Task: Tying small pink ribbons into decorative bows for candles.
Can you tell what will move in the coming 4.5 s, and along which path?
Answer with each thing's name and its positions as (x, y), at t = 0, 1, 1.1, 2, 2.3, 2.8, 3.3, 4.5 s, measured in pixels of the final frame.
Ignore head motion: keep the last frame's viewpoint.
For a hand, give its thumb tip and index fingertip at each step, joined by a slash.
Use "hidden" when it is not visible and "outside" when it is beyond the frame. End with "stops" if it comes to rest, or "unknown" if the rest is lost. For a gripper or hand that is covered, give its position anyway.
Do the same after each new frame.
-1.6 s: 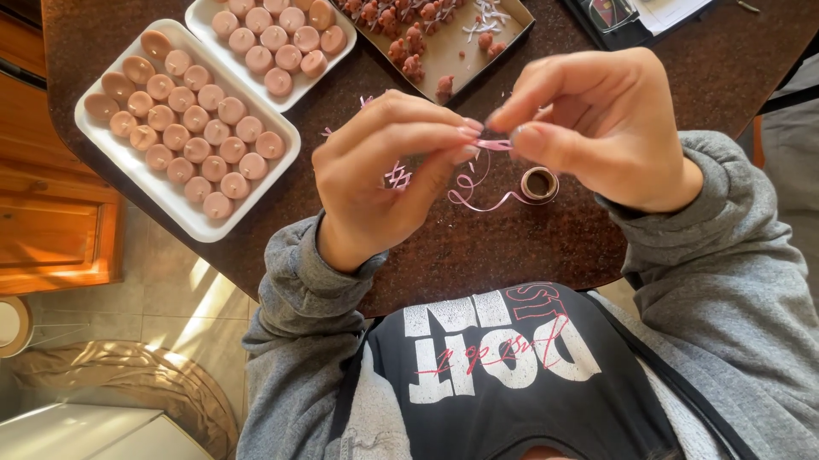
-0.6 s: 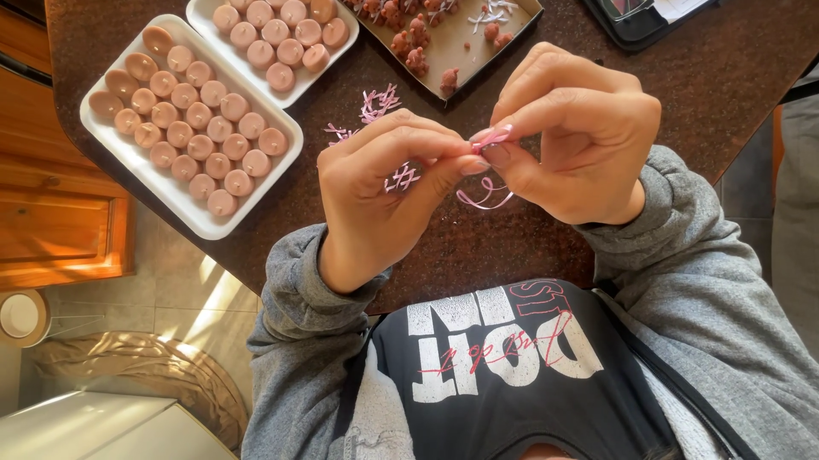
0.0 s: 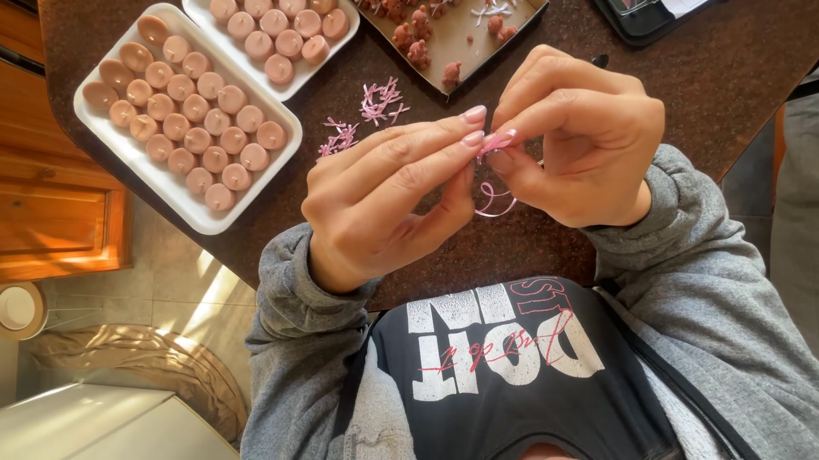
left hand: (471, 149)/(481, 141) (475, 162)/(479, 146) (475, 163)/(474, 143) (478, 183)/(478, 149) (487, 178)/(478, 154) (474, 165)/(468, 140) (476, 170)/(478, 140) (476, 149)/(479, 150)
right hand: (487, 137)/(495, 142) (484, 141)/(491, 147) (485, 146)/(487, 147) (479, 144)/(486, 148) (485, 150)/(489, 148) (486, 161)/(502, 154) (480, 138)/(492, 137) (502, 162)/(482, 140)

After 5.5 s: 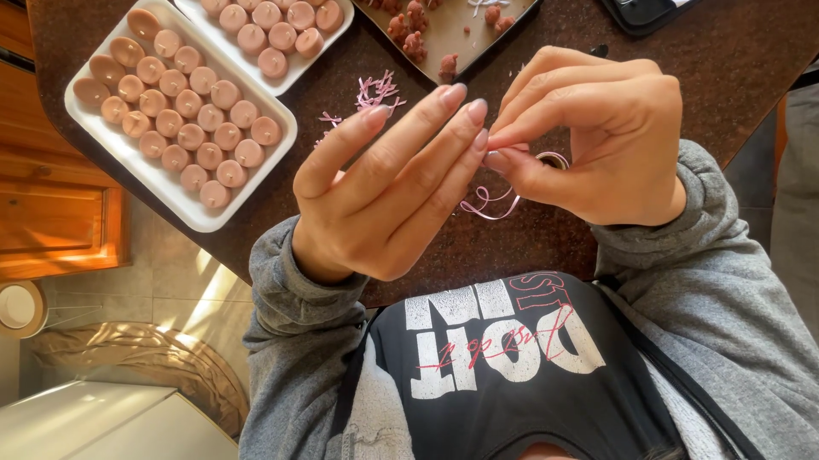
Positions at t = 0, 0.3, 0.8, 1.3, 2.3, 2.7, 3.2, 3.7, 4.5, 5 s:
thin pink ribbon: (489, 153) (486, 160) (495, 149) (489, 155) (490, 150) (498, 167) (487, 162) (490, 165) (484, 164) (499, 217)
left hand: (465, 162)/(484, 136) (474, 176)/(484, 151) (472, 162)/(484, 159) (472, 165)/(480, 149) (482, 149)/(487, 151) (491, 168)/(484, 183) (457, 193)/(471, 177) (476, 154)/(485, 179) (478, 156)/(480, 169) (491, 215)/(488, 206)
right hand: (475, 142)/(490, 143) (481, 145)/(492, 153) (492, 134)/(509, 139) (494, 156)/(495, 149) (482, 136)/(496, 145) (496, 163)/(505, 167) (488, 172)/(498, 160) (492, 188)/(497, 165) (487, 182)/(492, 168) (485, 208)/(504, 214)

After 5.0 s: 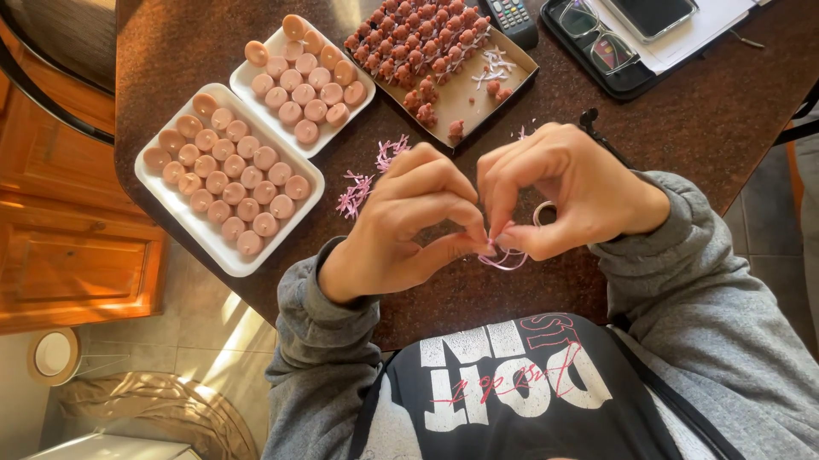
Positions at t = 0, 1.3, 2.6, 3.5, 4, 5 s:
thin pink ribbon: (494, 247) (482, 202) (484, 192) (491, 198) (490, 200) (484, 194)
left hand: (486, 243)/(485, 237) (476, 204)/(480, 200) (478, 209)/(470, 187) (486, 208)/(486, 198) (480, 207)/(481, 204) (480, 201)/(479, 201)
right hand: (482, 239)/(499, 244) (491, 203)/(497, 205) (478, 192)/(487, 198) (483, 205)/(499, 205) (482, 210)/(499, 210) (485, 192)/(499, 192)

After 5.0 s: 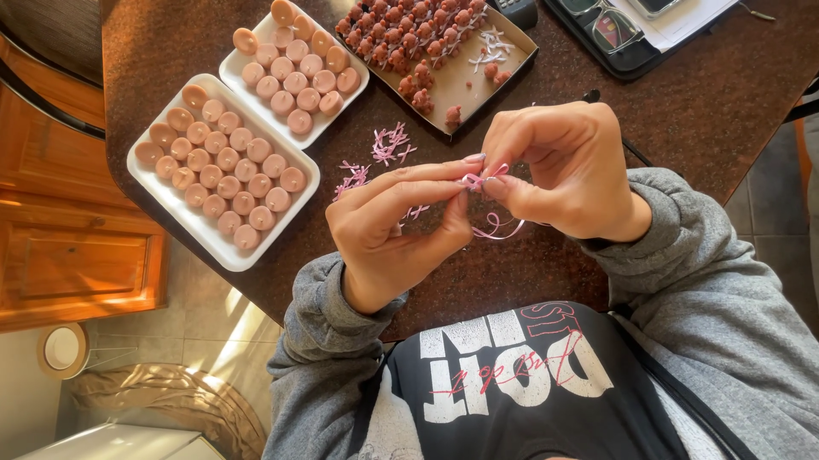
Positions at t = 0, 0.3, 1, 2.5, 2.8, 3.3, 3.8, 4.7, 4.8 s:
thin pink ribbon: (477, 181) (479, 181) (468, 169) (469, 162) (474, 159) (460, 158) (455, 161) (466, 165) (470, 159)
left hand: (473, 189)/(472, 189) (484, 201)/(468, 159) (454, 173)/(464, 174) (456, 169)/(457, 176) (479, 189)/(459, 133) (461, 167)/(462, 159) (450, 169)/(456, 166) (472, 175)/(470, 167) (477, 180)/(474, 152)
right hand: (478, 179)/(493, 179) (478, 177)/(493, 180) (477, 162)/(481, 161) (476, 149)/(482, 157) (479, 153)/(493, 157) (462, 159)/(477, 166) (464, 166)/(477, 163) (477, 153)/(478, 150) (485, 144)/(485, 140)

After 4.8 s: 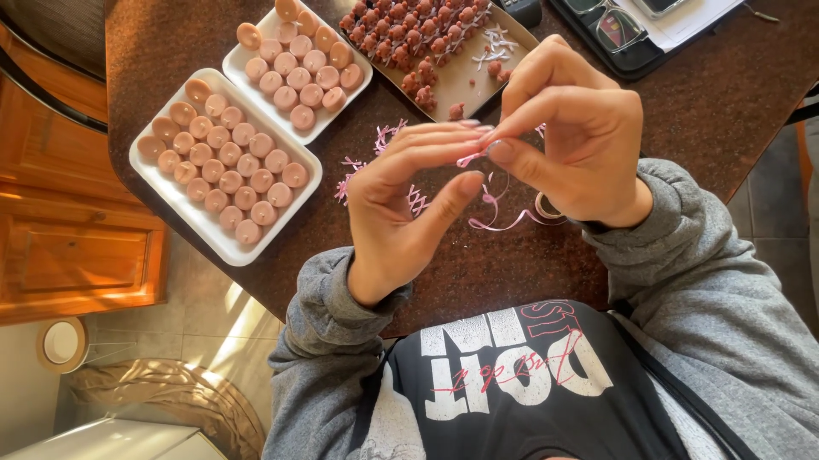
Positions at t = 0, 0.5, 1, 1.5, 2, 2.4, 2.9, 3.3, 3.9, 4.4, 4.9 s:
thin pink ribbon: (476, 156) (478, 152) (474, 158) (466, 149) (469, 147) (466, 153) (474, 153) (467, 152) (458, 149) (467, 150) (470, 152)
left hand: (482, 176)/(480, 149) (464, 158)/(470, 165) (472, 170)/(471, 164) (451, 154)/(452, 165) (457, 151)/(460, 153) (450, 150)/(456, 167) (495, 185)/(474, 159) (465, 159)/(462, 164) (446, 154)/(450, 161) (467, 160)/(462, 165) (459, 164)/(457, 167)
right hand: (492, 140)/(491, 137) (495, 142)/(498, 146) (495, 141)/(494, 144) (471, 148)/(482, 149) (463, 151)/(475, 153) (464, 148)/(481, 153) (472, 145)/(494, 150) (462, 156)/(480, 157) (460, 158)/(471, 156) (477, 143)/(479, 144) (476, 168)/(466, 127)

